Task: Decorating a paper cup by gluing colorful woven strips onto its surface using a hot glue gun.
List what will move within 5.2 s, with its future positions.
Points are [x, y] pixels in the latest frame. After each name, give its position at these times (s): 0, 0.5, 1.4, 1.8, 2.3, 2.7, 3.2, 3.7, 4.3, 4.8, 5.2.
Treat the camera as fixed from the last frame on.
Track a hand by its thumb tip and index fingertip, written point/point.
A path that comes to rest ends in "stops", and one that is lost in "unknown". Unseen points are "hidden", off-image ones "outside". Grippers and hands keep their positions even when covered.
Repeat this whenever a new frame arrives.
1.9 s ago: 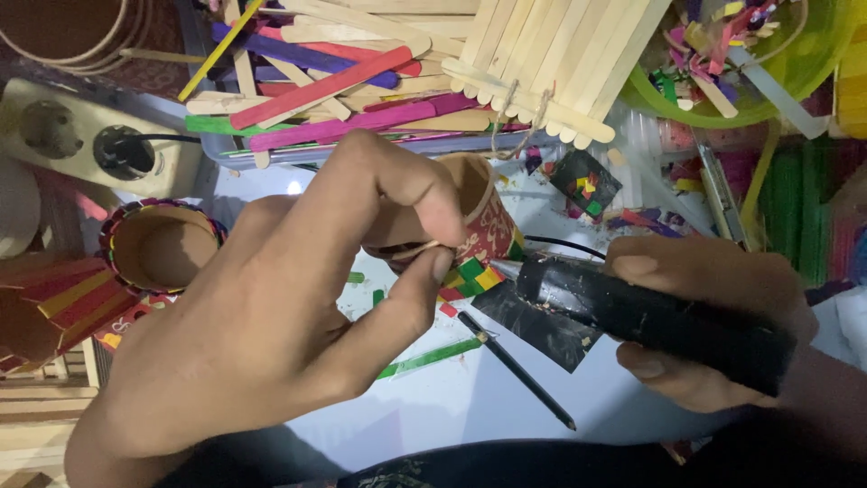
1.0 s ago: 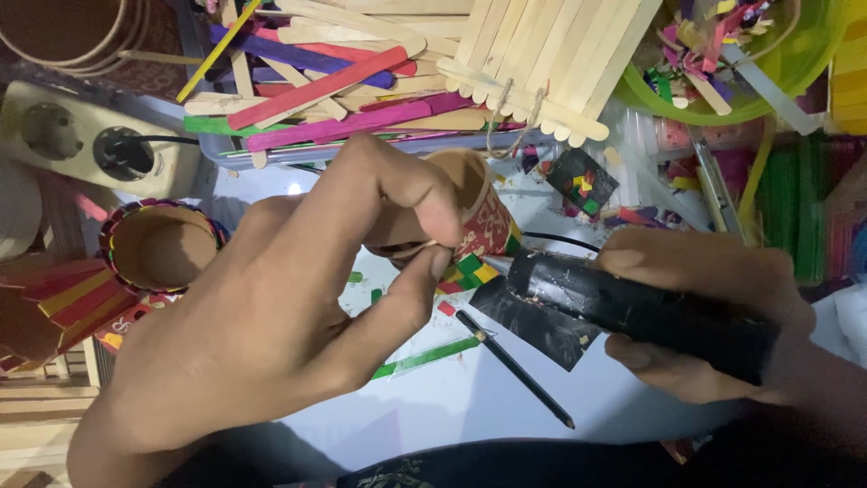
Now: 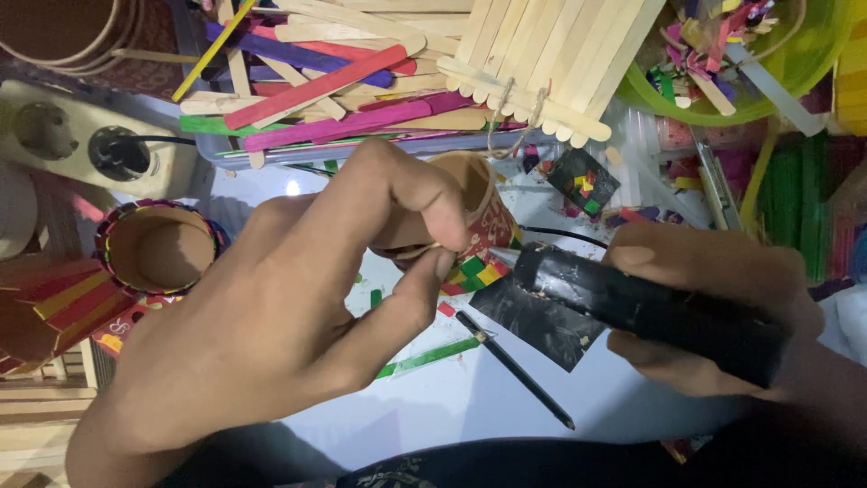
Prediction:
black hot glue gun: [639, 308] [635, 308] [636, 314] [646, 317] [639, 320] [644, 316] [640, 321] [644, 322] [638, 323] [650, 324] [658, 316]
left hand: [440, 262]/[446, 238] [432, 261]/[439, 234] [439, 260]/[440, 239] [433, 264]/[438, 236] [434, 265]/[444, 237] [440, 268]/[447, 245] [426, 262]/[438, 243] [439, 272]/[442, 263] [432, 274]/[433, 275] [427, 276]/[428, 275] [411, 270]/[414, 263]
right hand: [597, 323]/[636, 251] [599, 321]/[640, 251] [602, 324]/[639, 259] [606, 313]/[636, 274] [604, 335]/[619, 270] [611, 317]/[633, 270] [611, 347]/[634, 262] [606, 341]/[630, 263] [597, 334]/[609, 278] [644, 308]/[645, 340] [652, 295]/[661, 291]

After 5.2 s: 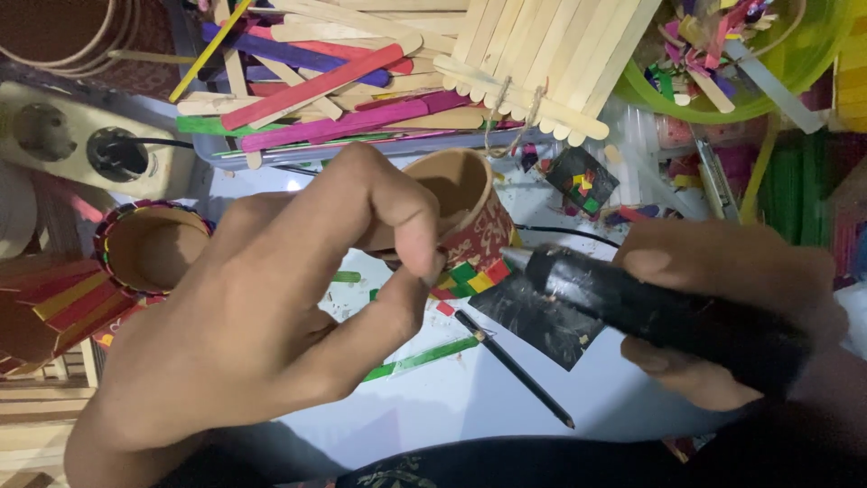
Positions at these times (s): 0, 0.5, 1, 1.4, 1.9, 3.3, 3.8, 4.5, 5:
red paper cup with colorful mosaic band: [454, 224] [395, 159] [424, 185] [479, 200] [488, 206] [526, 243] [526, 257] stops
black hot glue gun: [657, 314] [497, 340] [498, 327] stops
small red mosaic piece: hidden hidden hidden hidden hidden [567, 287] [546, 278] [539, 271] [542, 285]
left hand: [408, 268]/[411, 261] [364, 274]/[364, 273] [386, 243]/[390, 238] [436, 229]/[440, 223] [443, 235]/[450, 229] [508, 255]/[529, 244] [510, 262]/[535, 253] [511, 257]/[539, 258] [513, 260]/[544, 259]
right hand: [651, 293]/[660, 289] [520, 380]/[478, 317] [558, 277]/[547, 268] [608, 203]/[601, 179] [600, 193]/[604, 178] [575, 317]/[572, 298] [564, 307]/[553, 293] [561, 305]/[544, 289] [560, 302]/[548, 298]

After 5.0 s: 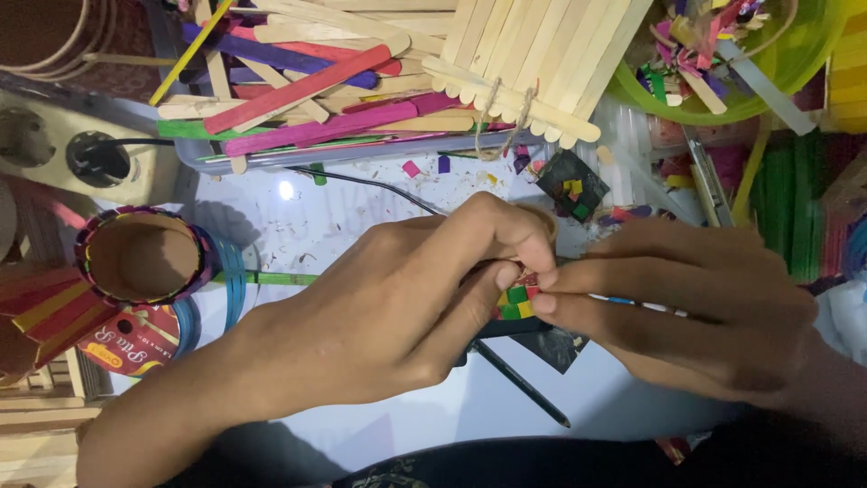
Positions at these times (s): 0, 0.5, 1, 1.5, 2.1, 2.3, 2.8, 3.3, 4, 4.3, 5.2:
red paper cup with colorful mosaic band: [518, 266] [521, 268] [523, 274] [520, 271] [515, 278] [513, 280] [530, 281] [523, 265] [525, 270] [523, 278] [473, 237]
small red mosaic piece: [532, 290] [535, 291] [539, 293] [536, 298] hidden hidden hidden hidden [552, 314] hidden hidden
left hand: [502, 268]/[533, 267] [511, 269]/[538, 270] [510, 275]/[538, 269] [511, 277]/[538, 288] [518, 297]/[543, 307] [518, 298]/[540, 305] [506, 308]/[535, 294] [506, 293]/[534, 277] [510, 295]/[536, 284] [510, 304]/[545, 303] [461, 283]/[482, 202]
right hand: [551, 307]/[539, 304] [563, 318]/[540, 303] [568, 319]/[547, 306] [559, 306]/[556, 299] [560, 337]/[535, 318] [555, 340]/[535, 320] [533, 341]/[538, 320] [545, 317]/[545, 308] [535, 329]/[562, 315] [548, 337]/[545, 324] [476, 369]/[453, 304]

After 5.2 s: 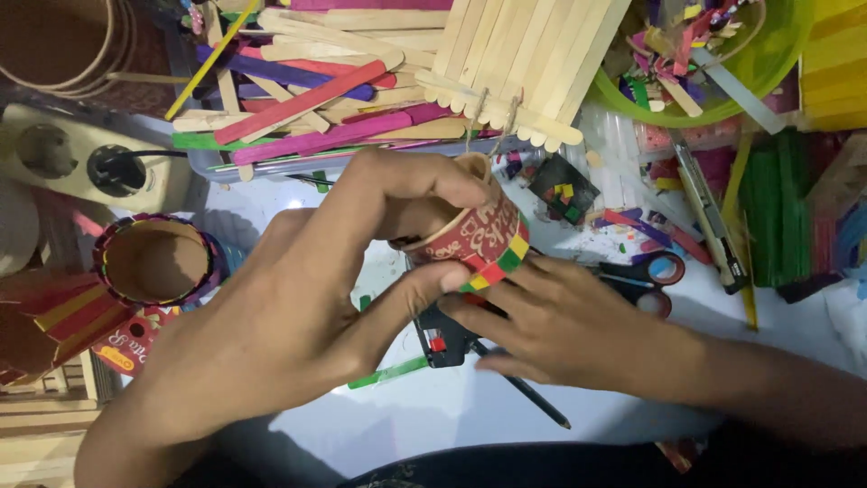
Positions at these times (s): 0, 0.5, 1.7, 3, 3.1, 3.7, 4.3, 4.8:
red paper cup with colorful mosaic band: [462, 226] [389, 141] [432, 231] stops
black hot glue gun: [458, 328] [465, 370] [628, 298] [635, 303] [633, 302] [650, 306] [647, 307] [638, 309]
left hand: [452, 269]/[469, 194] [383, 188]/[357, 81] [435, 284]/[462, 175] stops
right hand: [477, 367]/[452, 303] [512, 389]/[472, 343] [599, 333]/[589, 271] [624, 344]/[600, 284] [601, 327]/[587, 258] [645, 274]/[617, 274] [612, 318]/[610, 252] [611, 339]/[591, 277]

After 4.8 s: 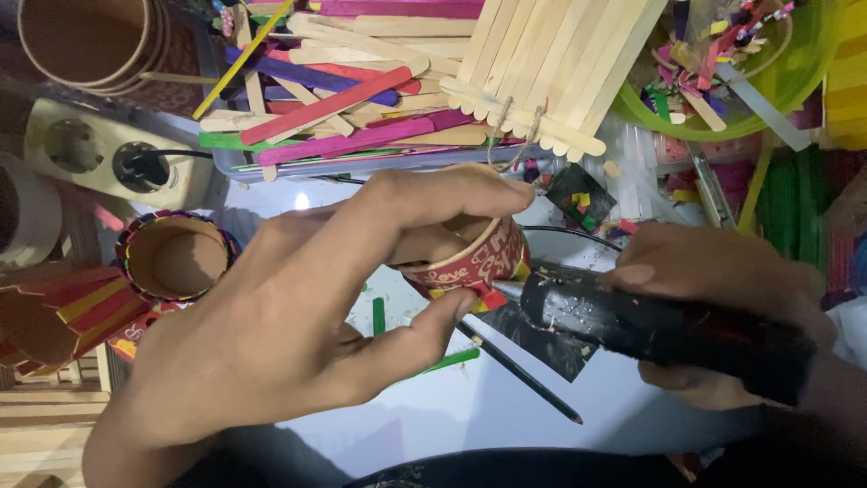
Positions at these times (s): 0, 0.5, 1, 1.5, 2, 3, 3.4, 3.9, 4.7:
red paper cup with colorful mosaic band: [467, 244] [472, 243] [465, 244] [463, 244] [463, 245] [413, 203] [406, 198] [441, 214] [474, 238]
black hot glue gun: [658, 325] [667, 327] [665, 323] [659, 322] [648, 322] [688, 330] [469, 369] [495, 359] [495, 359]
small yellow mosaic piece: hidden hidden hidden hidden hidden hidden hidden [599, 198] [581, 201]
left hand: [463, 293]/[501, 195] [462, 293]/[499, 184] [465, 294]/[503, 187] [466, 293]/[507, 190] [469, 295]/[510, 188] [442, 276]/[483, 166] [416, 269]/[438, 162] [407, 226]/[450, 141] [462, 248]/[518, 184]
right hand: [626, 352]/[608, 290] [637, 326]/[639, 265] [635, 333]/[640, 257] [635, 332]/[631, 269] [620, 329]/[625, 264] [661, 380]/[653, 269] [506, 375]/[444, 369] [573, 309]/[569, 298] [588, 216]/[598, 196]

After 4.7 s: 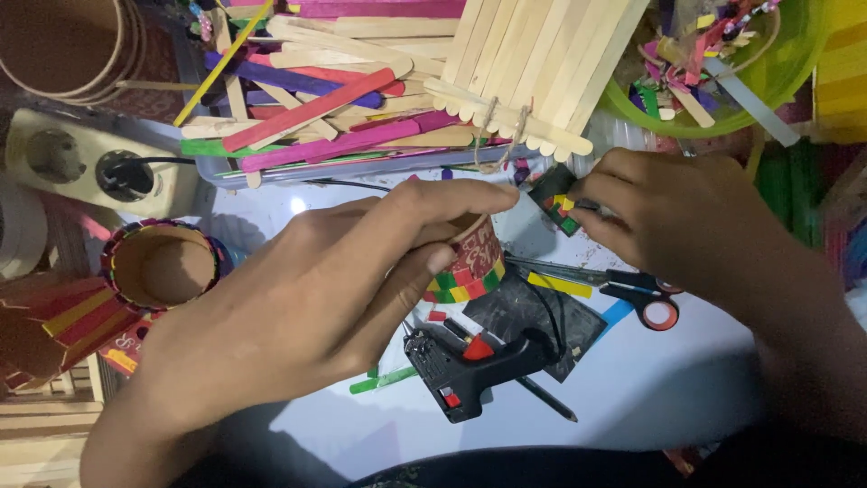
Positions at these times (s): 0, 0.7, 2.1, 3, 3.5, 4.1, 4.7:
red paper cup with colorful mosaic band: [454, 248] [483, 266] [509, 275] [508, 277] [520, 277] [515, 278] [521, 266]
small yellow mosaic piece: [566, 205] hidden [534, 259] hidden hidden [552, 268] [555, 283]
left hand: [441, 259]/[497, 191] [475, 274]/[531, 218] [517, 288]/[568, 240] [517, 286]/[575, 248] [521, 278]/[576, 230] [518, 278]/[563, 216] [513, 283]/[556, 218]
right hand: [579, 215]/[589, 194] [605, 315]/[588, 296] [570, 348]/[544, 308] [545, 323]/[546, 310] [541, 336]/[555, 317] [581, 327]/[545, 319] [542, 319]/[549, 313]

